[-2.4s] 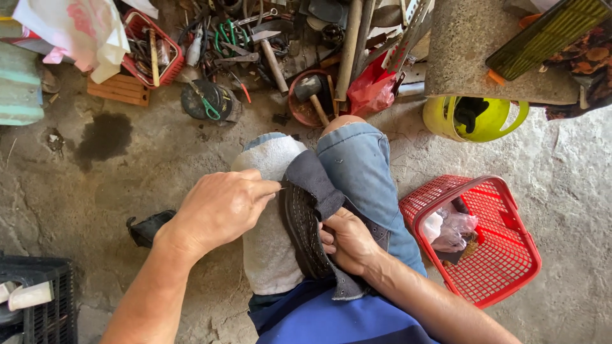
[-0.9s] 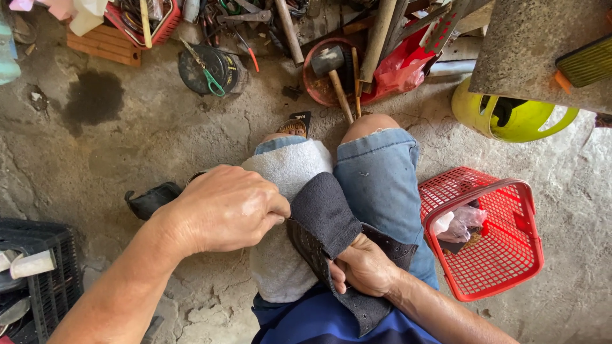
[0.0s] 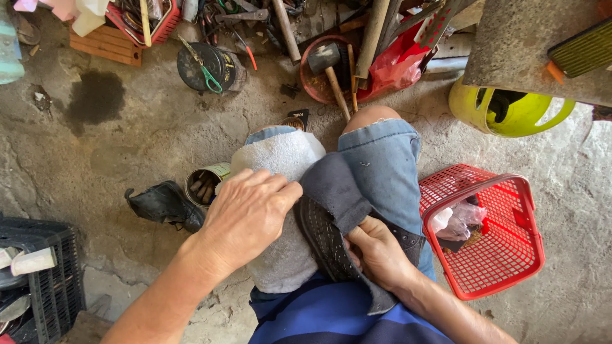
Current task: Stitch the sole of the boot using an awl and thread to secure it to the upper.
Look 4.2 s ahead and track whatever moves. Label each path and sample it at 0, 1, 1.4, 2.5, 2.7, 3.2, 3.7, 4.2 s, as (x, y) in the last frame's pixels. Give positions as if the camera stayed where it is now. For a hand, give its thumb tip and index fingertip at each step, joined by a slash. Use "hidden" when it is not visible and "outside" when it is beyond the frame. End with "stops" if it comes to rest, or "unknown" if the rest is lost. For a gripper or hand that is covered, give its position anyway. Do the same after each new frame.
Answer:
black leather boot: (339, 229) (347, 229) (355, 234) (352, 259) (356, 247) (358, 239) (354, 236) (343, 231)
wooden-handled stitching awl: hidden (218, 180) (230, 209) (209, 286) (215, 265) (204, 271) (275, 213) (285, 206)
left hand: (292, 196)/(288, 202) (257, 193)/(205, 191) (268, 211)/(242, 223) (242, 269)/(220, 293) (239, 247)/(210, 274) (239, 268)/(235, 273) (285, 206)/(291, 204) (288, 197)/(296, 184)
right hand: (341, 225)/(347, 246) (351, 230)/(340, 218) (425, 267)/(409, 258) (328, 232)/(332, 172) (390, 232)/(386, 203) (381, 224)/(380, 201) (481, 256)/(480, 254) (341, 243)/(341, 243)

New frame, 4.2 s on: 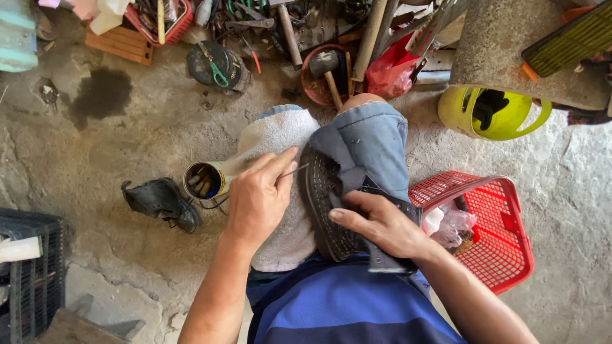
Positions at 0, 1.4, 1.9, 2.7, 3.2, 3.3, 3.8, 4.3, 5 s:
black leather boot: (342, 203) (349, 211) (356, 210) (350, 199) (348, 204) (345, 200) (345, 190) stops
wooden-handled stitching awl: (289, 174) hidden (298, 189) (294, 198) (265, 184) (273, 177) (303, 169) (307, 169) (316, 164)
dark stitching thread: hidden (273, 174) (269, 175) (260, 179) (289, 165) stops
left hand: (292, 165)/(300, 154) (47, 265)/(48, 276) (300, 179)/(290, 160) (291, 181)/(309, 172) (281, 188)/(279, 166) (274, 195)/(275, 175) (277, 195)/(297, 171) (281, 202)/(303, 171) (288, 193)/(312, 166)
right hand: (340, 215)/(339, 219) (372, 199)/(376, 182) (447, 216)/(450, 215) (373, 208)/(365, 203) (368, 197)/(353, 200) (354, 195)/(349, 199) (344, 178)/(333, 178) (346, 182)/(333, 180) (342, 184)/(330, 184)

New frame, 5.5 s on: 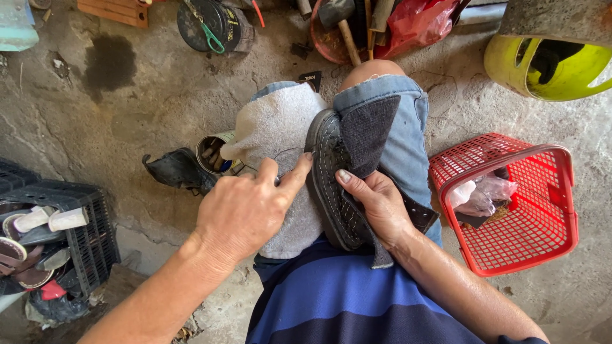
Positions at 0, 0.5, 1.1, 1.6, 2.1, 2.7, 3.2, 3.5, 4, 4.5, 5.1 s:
black leather boot: (346, 180) (348, 178) (347, 206) (340, 205) (341, 216) (329, 192) (333, 190) (336, 192) (347, 203) (346, 202) (347, 191)
wooden-handled stitching awl: hidden hidden hidden hidden (290, 171) (286, 169) (290, 163) (298, 165) (306, 174) (286, 172) (285, 166)
dark stitching thread: (285, 150) (285, 150) (269, 164) (269, 163) (267, 169) hidden hidden hidden hidden hidden hidden
left hand: (279, 190)/(307, 158) (287, 177)/(313, 151) (265, 186)/(292, 173) (267, 191)/(290, 173) (279, 185)/(289, 168) (279, 178)/(285, 172) (284, 168)/(288, 172) (291, 175)/(292, 167) (312, 180)/(294, 176) (311, 181)/(264, 187) (293, 173)/(265, 176)
right hand: (341, 176)/(329, 173) (340, 176)/(329, 175) (452, 209)/(443, 217) (371, 198)/(372, 188) (375, 221)/(366, 221) (335, 195)/(339, 204) (333, 200)/(345, 215) (338, 195)/(338, 204) (347, 192)/(340, 197) (349, 191)/(344, 194) (353, 184)/(348, 185)

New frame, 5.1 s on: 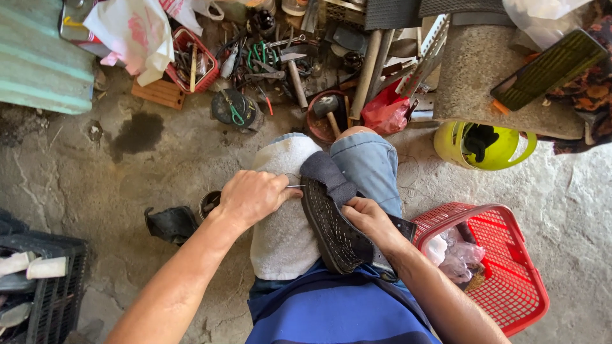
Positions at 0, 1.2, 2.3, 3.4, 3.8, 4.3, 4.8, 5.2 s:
wooden-handled stitching awl: (291, 186) (244, 215) (223, 225) (297, 199) (231, 232) (158, 269) (87, 305) (134, 280)
left hand: (297, 190)/(274, 196) (271, 211)/(268, 210) (251, 223)/(258, 218) (294, 188)/(291, 170) (250, 221)/(255, 205) (117, 246)/(122, 241) (90, 279)/(79, 276) (129, 250)/(120, 247)
right hand: (341, 213)/(337, 215) (332, 200)/(327, 178) (358, 215)/(358, 195) (450, 196)/(451, 185) (535, 89)/outside (536, 70)/outside (526, 62)/(580, 77) (526, 68)/(566, 87)

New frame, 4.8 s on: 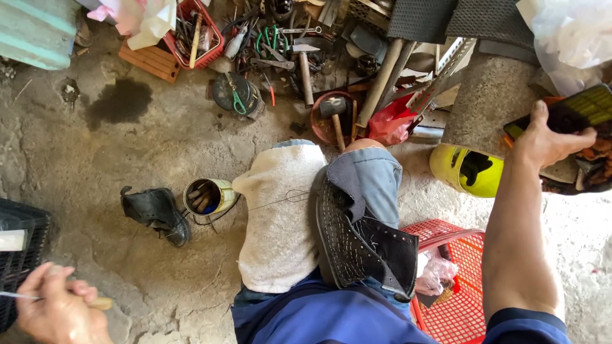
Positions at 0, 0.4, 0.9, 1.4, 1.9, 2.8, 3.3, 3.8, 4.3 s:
wooden-handled stitching awl: (57, 300) (115, 277) (201, 251) (293, 224) (299, 223) (299, 224) (297, 224) (296, 224) (293, 220)
dark stitching thread: (290, 198) (290, 198) (290, 198) (290, 198) (266, 213) (274, 209) stops
left hand: (62, 271)/(50, 267) (112, 242)/(102, 238) (243, 223)/(242, 214) (299, 214)/(299, 215) (322, 226)/(300, 229) (321, 224)/(308, 227) (321, 224)/(308, 229) (321, 224)/(306, 231) (313, 218)/(310, 223)
right hand: (544, 102)/(591, 127) (544, 109)/(578, 135) (492, 149)/(497, 151) (370, 227)/(368, 225) (464, 238)/(458, 232) (540, 181)/(591, 158) (545, 144)/outside outside (443, 179)/(441, 171)

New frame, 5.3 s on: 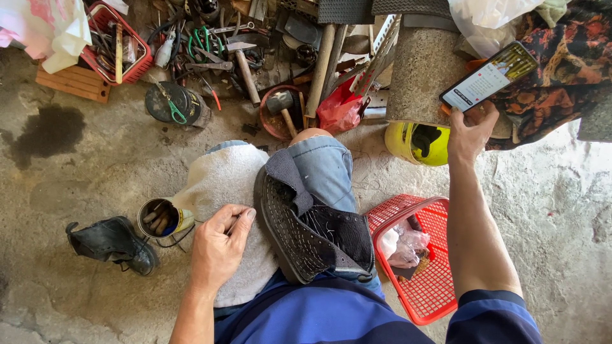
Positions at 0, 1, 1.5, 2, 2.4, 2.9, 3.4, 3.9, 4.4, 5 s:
black leather boot: (306, 227) (306, 227) (306, 227) (306, 227) (305, 227) (304, 220) (306, 223) (304, 222) (306, 225) (298, 216)
wooden-handled stitching awl: (232, 226) (230, 226) (230, 226) (215, 234) (236, 226) (260, 216) (260, 221) (260, 219) (235, 224) (260, 201)
dark stitching thread: (198, 214) (198, 214) (198, 214) (198, 214) (198, 214) (198, 214) (205, 209) (199, 205) (223, 190) (223, 190)
left hand: (253, 215)/(253, 220) (252, 214)/(252, 220) (252, 215)/(254, 220) (236, 222)/(238, 221) (210, 218)/(200, 213) (252, 206)/(257, 202) (258, 203)/(262, 198) (262, 201)/(265, 200) (258, 212)/(254, 195) (244, 231)/(256, 204)
right hand: (459, 109)/(484, 101) (463, 112)/(477, 106) (466, 116)/(482, 110) (333, 186)/(330, 177) (317, 210)/(316, 199) (319, 227)/(309, 213) (326, 211)/(324, 207) (354, 204)/(351, 215) (335, 229)/(319, 220) (295, 210)/(299, 211)

